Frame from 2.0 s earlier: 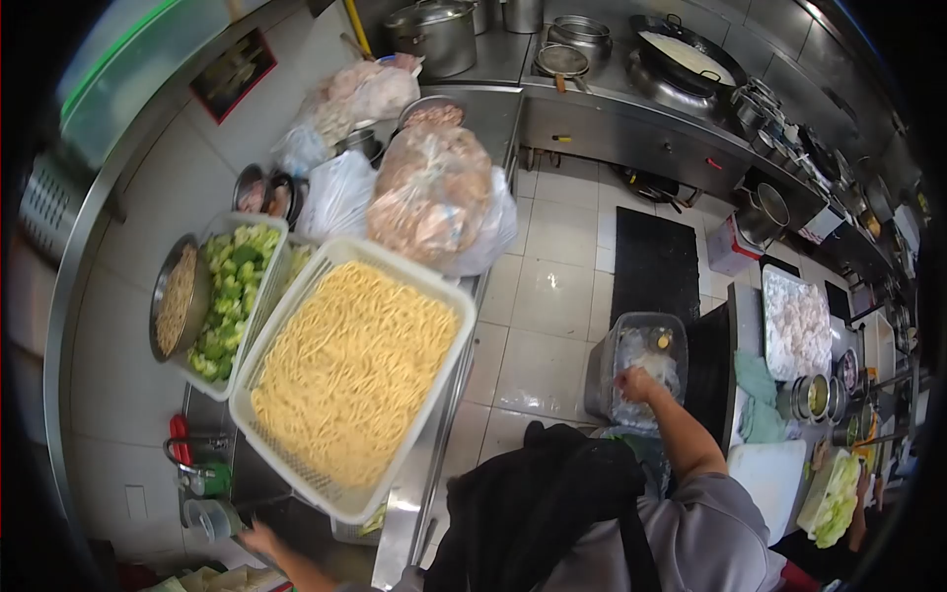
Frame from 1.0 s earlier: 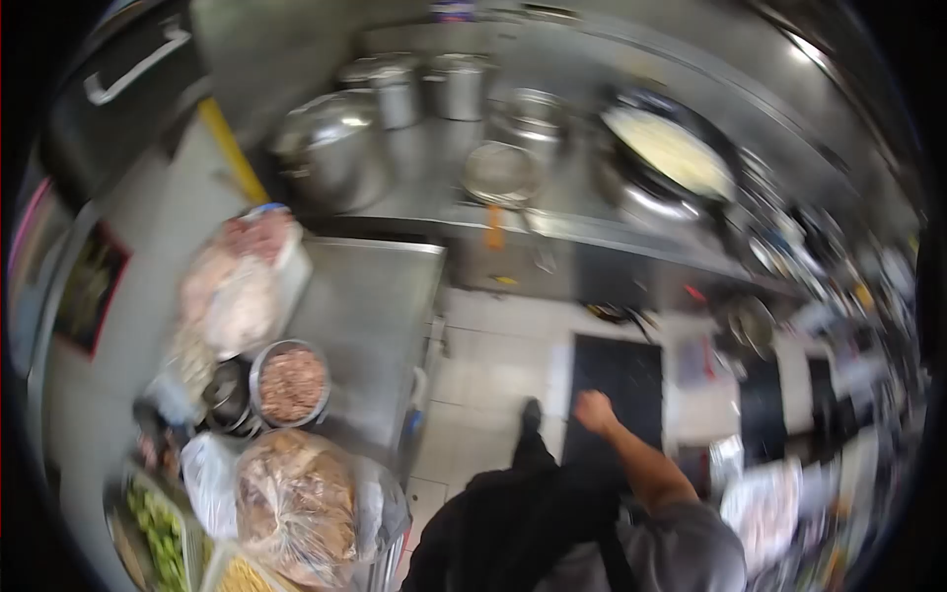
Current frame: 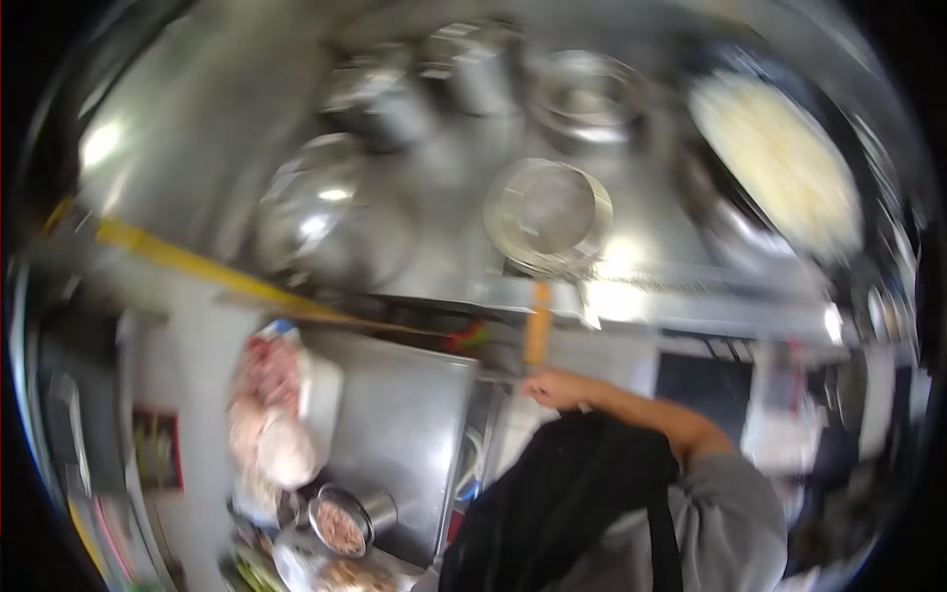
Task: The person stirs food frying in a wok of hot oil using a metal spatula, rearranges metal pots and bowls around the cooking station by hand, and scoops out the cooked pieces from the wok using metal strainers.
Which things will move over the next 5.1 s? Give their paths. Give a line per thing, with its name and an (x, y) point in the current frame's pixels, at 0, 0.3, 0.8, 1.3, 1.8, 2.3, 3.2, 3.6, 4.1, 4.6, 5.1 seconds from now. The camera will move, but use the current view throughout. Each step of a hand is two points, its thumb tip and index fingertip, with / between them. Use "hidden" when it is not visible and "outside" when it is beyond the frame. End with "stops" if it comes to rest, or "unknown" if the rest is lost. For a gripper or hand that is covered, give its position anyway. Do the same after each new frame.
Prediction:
long metal spatula with dark wooden handle: hidden hidden hidden hidden (747, 364) (747, 364) (748, 384) (728, 377) (758, 391) (795, 453) hidden
left hand: (428, 465)/(427, 465) (438, 445)/(439, 448) (552, 434)/(550, 440) (713, 413)/(712, 409) (750, 397)/(745, 395) (742, 351)/(743, 360) (743, 390)/(739, 397) (724, 384)/(721, 389) (759, 391)/(756, 397) (780, 469)/(776, 468) (804, 500)/(808, 477)
right hand: (533, 397)/(527, 396) (605, 394)/(594, 387) (722, 487)/(722, 479) (753, 501)/(752, 496) (764, 480)/(764, 477) (761, 471)/(761, 469) (764, 454)/(764, 451) (763, 449)/(763, 447) (762, 446)/(762, 444) (785, 458)/(774, 453) unknown

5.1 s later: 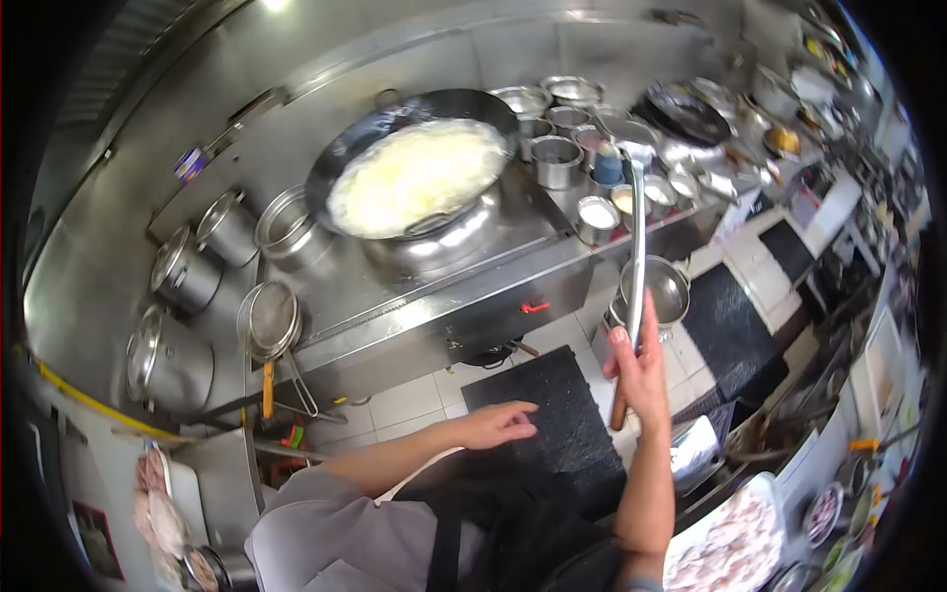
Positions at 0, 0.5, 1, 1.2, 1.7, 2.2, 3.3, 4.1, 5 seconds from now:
long metal spatula with dark wooden handle: (638, 259) (469, 194) (419, 181) (420, 159) (399, 145) (418, 169) (514, 129) (423, 126) (455, 157)
left hand: (529, 433)/(535, 408) (371, 463)/(362, 457) (386, 461)/(387, 463) (379, 460)/(378, 462) (428, 431)/(425, 435) (439, 453)/(440, 456) (465, 432)/(471, 433) (446, 454)/(444, 454) (485, 374)/(484, 376)
right hand: (619, 331)/(643, 294) (560, 225)/(546, 196) (453, 182)/(459, 177) (448, 159)/(454, 155) (421, 139)/(426, 139) (451, 156)/(446, 152) (541, 131)/(538, 131) (443, 122)/(444, 123) (490, 156)/(490, 153)

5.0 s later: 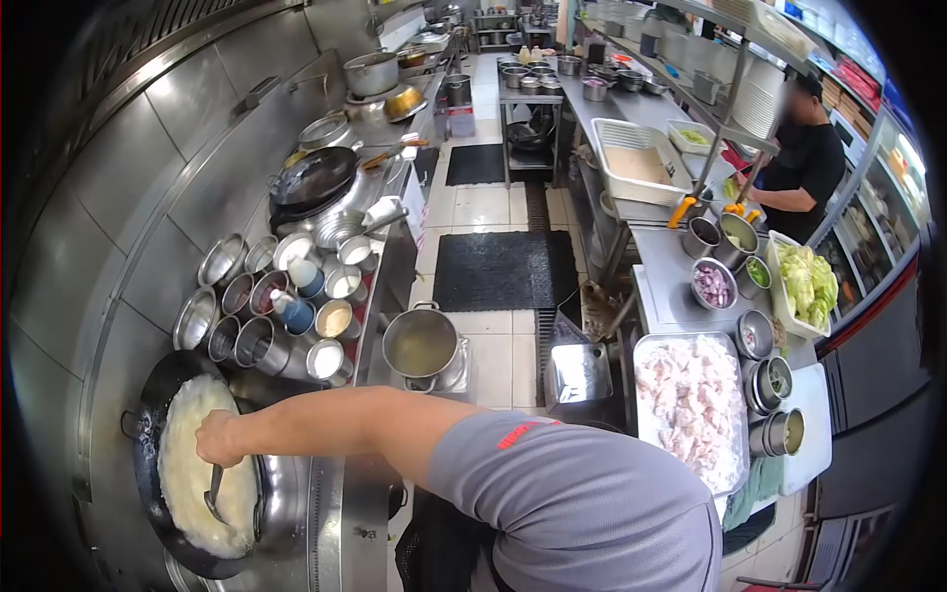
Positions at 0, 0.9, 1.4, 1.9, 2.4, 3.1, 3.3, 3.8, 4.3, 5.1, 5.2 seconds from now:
long metal spatula with dark wooden handle: (216, 481) (225, 497) (215, 520) (182, 492) (187, 449) (196, 482) (207, 477) (206, 459) (186, 479) (215, 515) (221, 510)
left hand: (409, 535)/(411, 535) outside outside outside outside outside outside outside outside outside outside
right hand: (229, 459)/(226, 453) (228, 456)/(226, 446) (223, 504)/(222, 495) (192, 484)/(191, 475) (198, 432)/(195, 428) (202, 452)/(189, 441) (209, 445)/(199, 435) (213, 434)/(208, 429) (193, 462)/(191, 456) (228, 486)/(216, 476) (235, 479)/(222, 470)

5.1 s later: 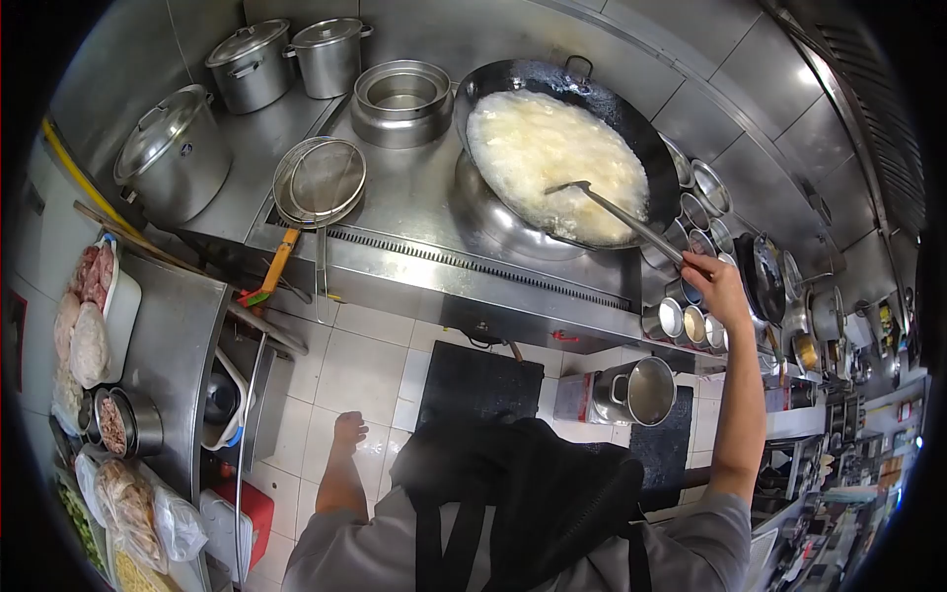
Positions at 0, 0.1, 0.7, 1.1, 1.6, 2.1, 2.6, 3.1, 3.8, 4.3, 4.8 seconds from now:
long metal spatula with dark wooden handle: (633, 223) (640, 235) (687, 271) (615, 214) (589, 143) (629, 164) (672, 217) (711, 263) (624, 158) (590, 152) (611, 205)
left hand: (360, 414)/(361, 414) (366, 423)/(367, 423) (363, 420)/(362, 420) (364, 435)/(365, 435) (389, 476)/(393, 476) (383, 460)/(384, 460) (365, 431)/(366, 432) (372, 432)/(373, 432) (396, 481)/(398, 480) (388, 471)/(390, 472) (362, 450)/(362, 450)
right hand: (687, 273)/(689, 255) (697, 287)/(698, 268) (743, 315)/(744, 301) (644, 239)/(643, 234) (614, 166)/(612, 165) (651, 186)/(651, 183) (704, 258)/(706, 244) (757, 299)/(759, 283) (644, 179)/(644, 177) (611, 170)/(608, 167) (649, 239)/(648, 225)

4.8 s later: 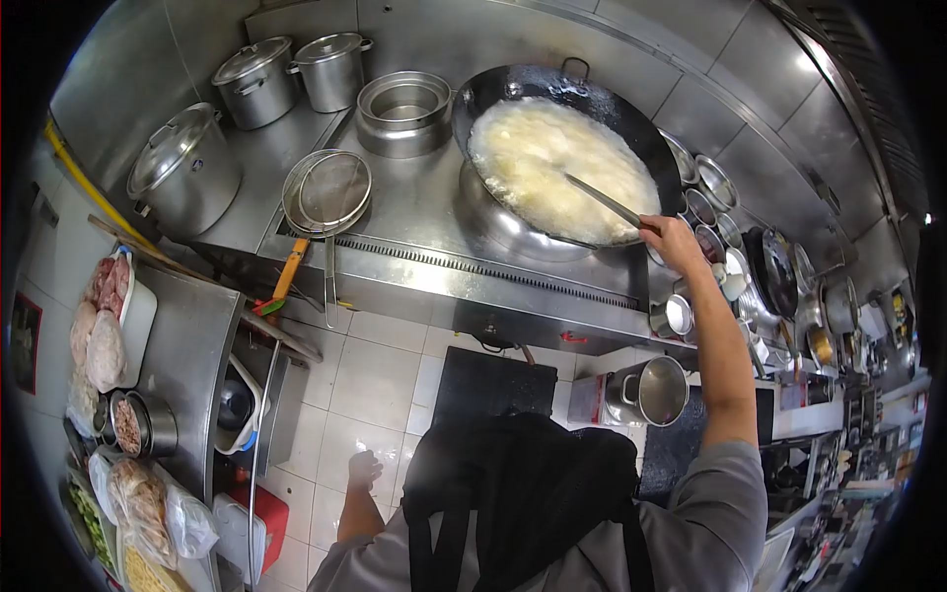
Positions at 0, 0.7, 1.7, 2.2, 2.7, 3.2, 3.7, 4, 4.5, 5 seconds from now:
long metal spatula with dark wooden handle: (605, 201) (675, 255) (601, 157) (653, 153) (663, 190) (592, 154) (565, 169) (600, 199) (645, 248) (576, 187)
left hand: (371, 452)/(373, 452) (381, 433)/(382, 433) (405, 472)/(408, 475) (409, 457)/(412, 459) (395, 425)/(397, 424) (403, 467)/(407, 471) (360, 427)/(362, 425) (371, 458)/(373, 459) (366, 437)/(368, 438) (374, 450)/(376, 450)
right hand: (645, 234)/(644, 220) (731, 315)/(735, 295) (625, 179)/(625, 176) (687, 182)/(679, 184) (683, 200)/(683, 208) (605, 163)/(605, 166) (601, 199)/(599, 192) (653, 246)/(652, 232) (727, 282)/(722, 270) (601, 206)/(600, 204)

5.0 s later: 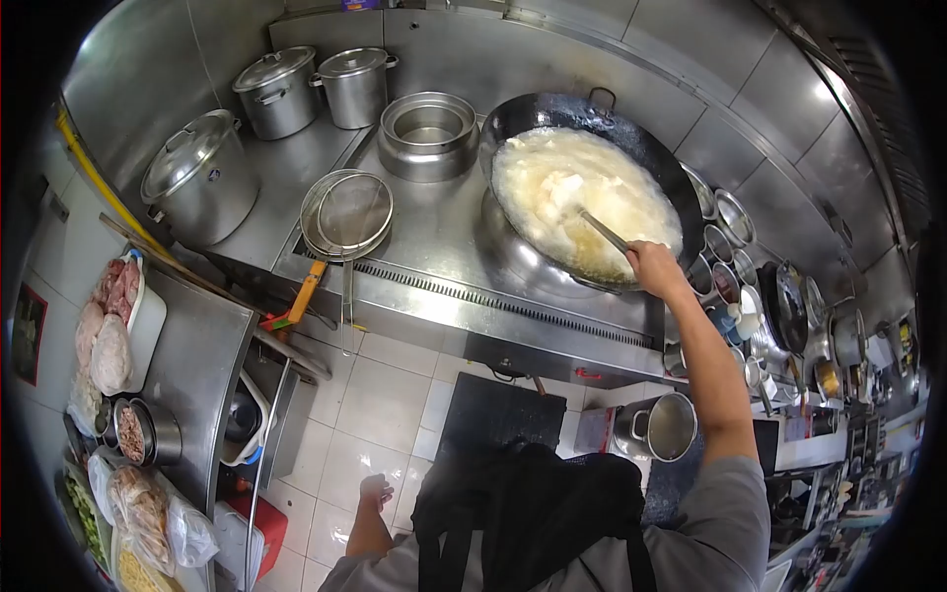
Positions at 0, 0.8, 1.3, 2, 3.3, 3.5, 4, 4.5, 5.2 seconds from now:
long metal spatula with dark wooden handle: (605, 232) (672, 211) (714, 301) (625, 190) (688, 279) (708, 303) (698, 381) (656, 349) (650, 336)
left hand: (383, 476)/(384, 476) (391, 475)/(393, 476) (395, 438)/(395, 438) (425, 511)/(429, 515) (382, 473)/(383, 472) (381, 471)/(382, 470) (396, 497)/(396, 498) (396, 531)/(396, 530) (386, 493)/(382, 492)
right hand: (629, 254)/(628, 251) (710, 252)/(712, 244) (761, 344)/(764, 327) (652, 208)/(651, 205) (730, 351)/(734, 337) (730, 379)/(735, 367) (676, 446)/(683, 437) (645, 397)/(657, 386) (532, 470)/(529, 462)

